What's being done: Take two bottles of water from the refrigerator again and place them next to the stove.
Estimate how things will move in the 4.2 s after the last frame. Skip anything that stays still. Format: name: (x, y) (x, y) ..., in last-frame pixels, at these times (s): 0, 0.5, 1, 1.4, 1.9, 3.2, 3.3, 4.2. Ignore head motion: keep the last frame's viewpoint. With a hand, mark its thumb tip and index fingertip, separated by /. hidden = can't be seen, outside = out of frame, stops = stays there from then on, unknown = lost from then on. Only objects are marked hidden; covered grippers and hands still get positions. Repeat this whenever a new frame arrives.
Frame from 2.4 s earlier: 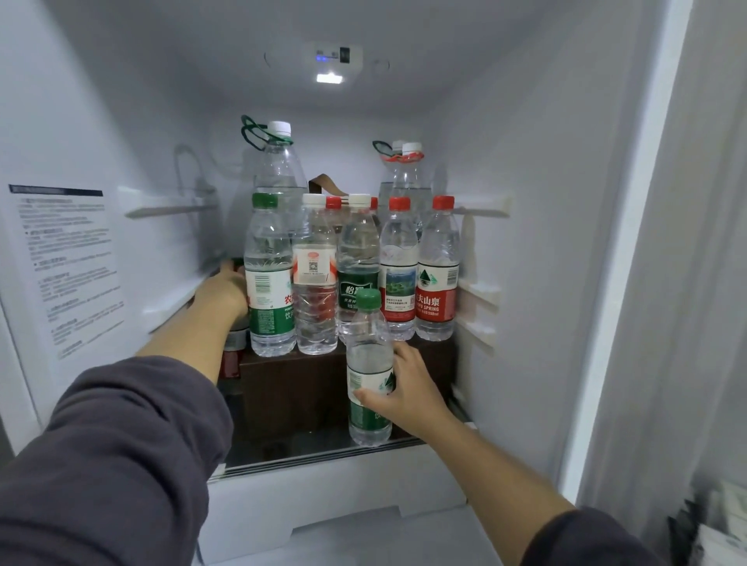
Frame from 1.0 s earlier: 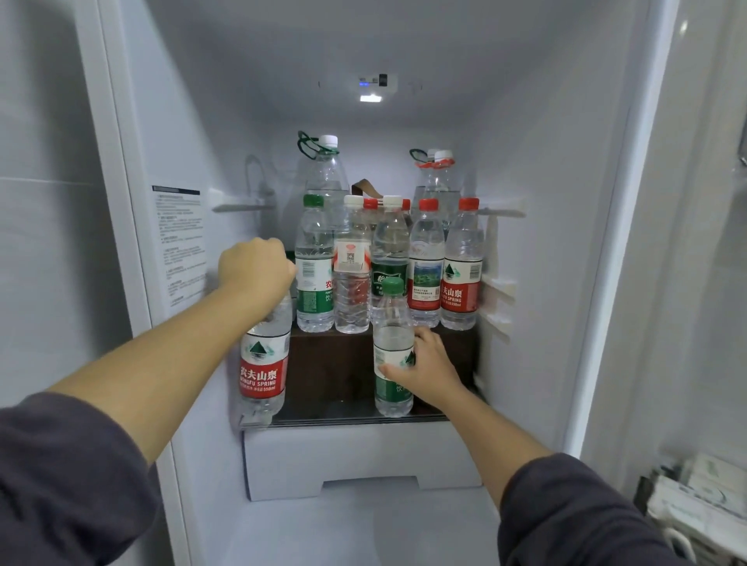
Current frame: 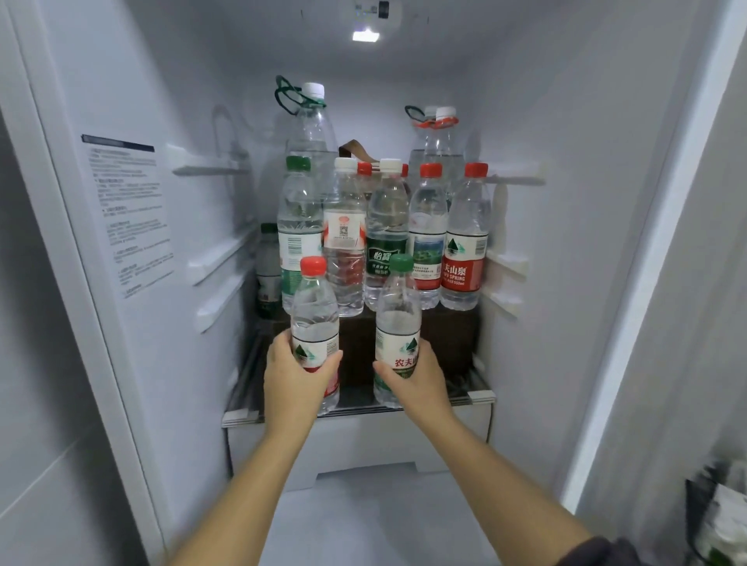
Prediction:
red-capped water bottle: (315, 336) (324, 342) (407, 437) outside hidden hidden hidden hidden
green-capped water bottle: (398, 333) (405, 343) (507, 463) outside hidden hidden hidden hidden
left hand: (340, 352)/(300, 328) (348, 386)/(322, 363) (424, 519)/(403, 478) outside unknown
right hand: (373, 364)/(398, 341) (381, 387)/(406, 363) (454, 518)/(492, 490) outside unknown

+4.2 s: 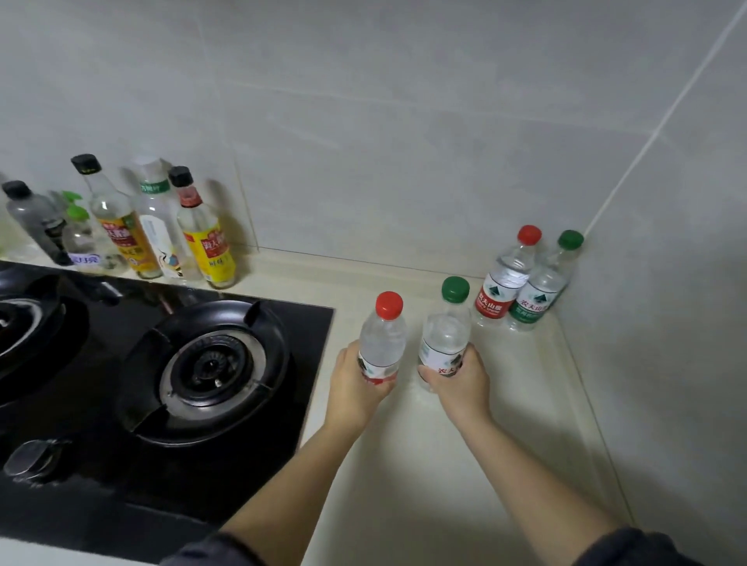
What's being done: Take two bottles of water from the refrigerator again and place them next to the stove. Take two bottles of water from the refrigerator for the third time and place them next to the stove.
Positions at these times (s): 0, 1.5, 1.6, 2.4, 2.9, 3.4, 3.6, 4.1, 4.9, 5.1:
red-capped water bottle: (382, 342) (434, 276) (436, 274) (435, 266) (433, 269) (433, 269) (433, 269) hidden hidden hidden
green-capped water bottle: (445, 335) (473, 283) (473, 281) (470, 271) (469, 272) (469, 272) (469, 272) hidden hidden hidden
left hand: (396, 376)/(381, 363) (432, 316)/(417, 304) (434, 313)/(417, 302) (436, 303)/(413, 295) (422, 313)/(401, 299) (330, 413)/(299, 343) (254, 502)/(199, 416) unknown
right hand: (418, 368)/(443, 350) (452, 321)/(477, 324) (453, 319)/(478, 319) (463, 308)/(479, 319) (458, 316)/(476, 321) (368, 393)/(383, 365) (300, 462)/(314, 402) outside unknown

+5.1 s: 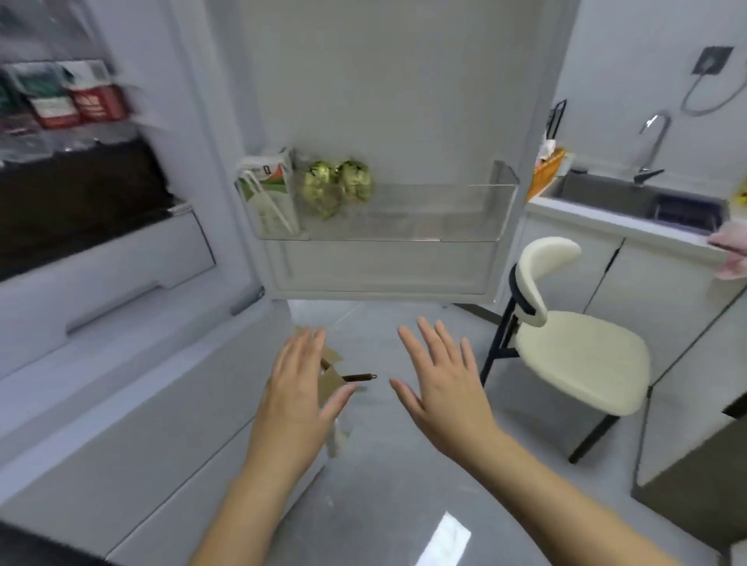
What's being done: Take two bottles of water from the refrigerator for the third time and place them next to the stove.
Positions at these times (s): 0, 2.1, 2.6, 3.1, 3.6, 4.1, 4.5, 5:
left hand: (353, 380)/(319, 322) outside unknown
right hand: (394, 377)/(403, 334) (58, 192)/(20, 169) (60, 192)/(21, 169) (60, 207)/(25, 176) (67, 208)/(29, 177) (52, 195)/(6, 159) (52, 202)/(7, 159) (51, 203)/(28, 185)

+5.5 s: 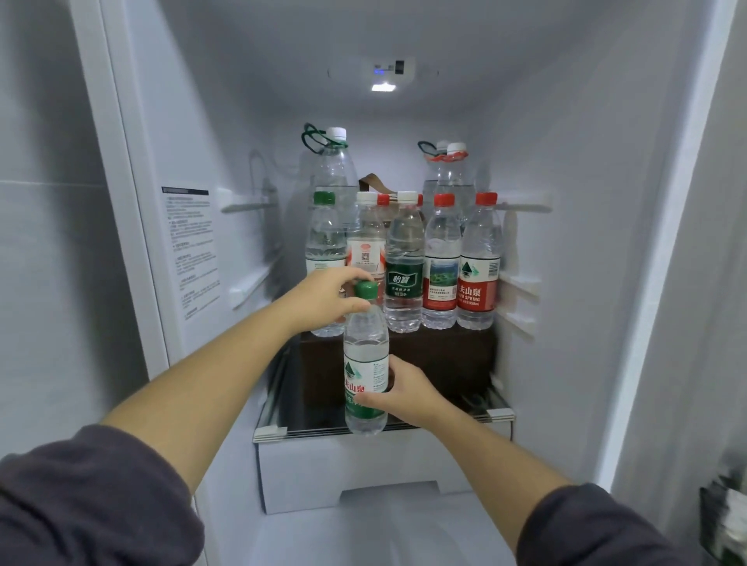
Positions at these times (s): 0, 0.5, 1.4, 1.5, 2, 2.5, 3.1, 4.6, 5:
green-capped water bottle: (365, 359) (409, 354) (409, 356) (411, 359) (434, 467) (438, 478) (438, 480) outside outside
green-capped water bottle: (326, 249) (327, 266) (340, 304) (351, 338) (370, 488) (368, 487) (370, 487) outside hidden
left hand: (369, 304)/(374, 279) (334, 266)/(305, 258) (358, 319)/(332, 291) (367, 351)/(343, 319) (388, 515)/(363, 476) (388, 518)/(364, 482) (390, 530)/(362, 486) outside outside
right hand: (354, 395)/(364, 361) (396, 386)/(404, 356) (397, 392)/(408, 364) (398, 399)/(412, 371) (415, 517)/(435, 485) (420, 528)/(438, 494) (417, 531)/(439, 487) outside outside

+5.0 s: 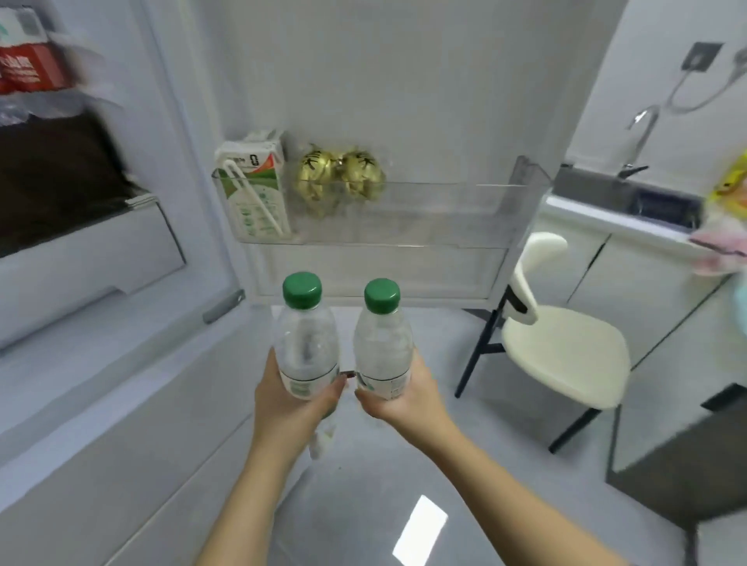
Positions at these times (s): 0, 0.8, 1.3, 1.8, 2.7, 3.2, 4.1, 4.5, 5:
green-capped water bottle: (383, 345) outside hidden hidden hidden hidden hidden hidden hidden
green-capped water bottle: (307, 345) outside hidden hidden hidden hidden hidden hidden hidden
left hand: (348, 380)/(316, 351) (713, 441)/(708, 379) outside unknown
right hand: (359, 391)/(376, 354) outside outside unknown

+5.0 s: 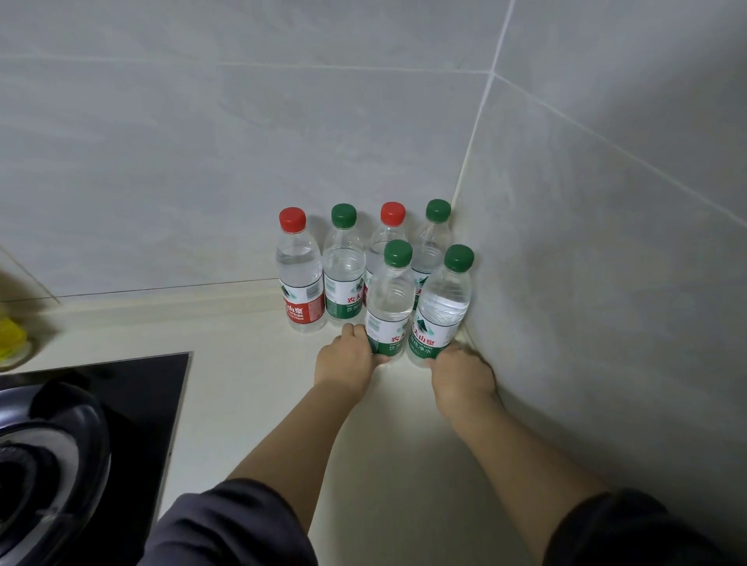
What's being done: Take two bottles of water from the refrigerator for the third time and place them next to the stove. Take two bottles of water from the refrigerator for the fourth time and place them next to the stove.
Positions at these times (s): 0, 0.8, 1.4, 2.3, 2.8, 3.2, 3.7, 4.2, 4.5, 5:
green-capped water bottle: (441, 307) (440, 290) (440, 292) (411, 381) hidden hidden hidden hidden hidden hidden
green-capped water bottle: (389, 302) (395, 292) (395, 294) (343, 381) hidden hidden hidden hidden hidden hidden
left hand: (385, 348)/(359, 331) (394, 339)/(362, 330) (395, 345)/(362, 338) outside unknown
right hand: (436, 357)/(452, 352) (452, 338)/(447, 334) (454, 342)/(456, 333) outside unknown

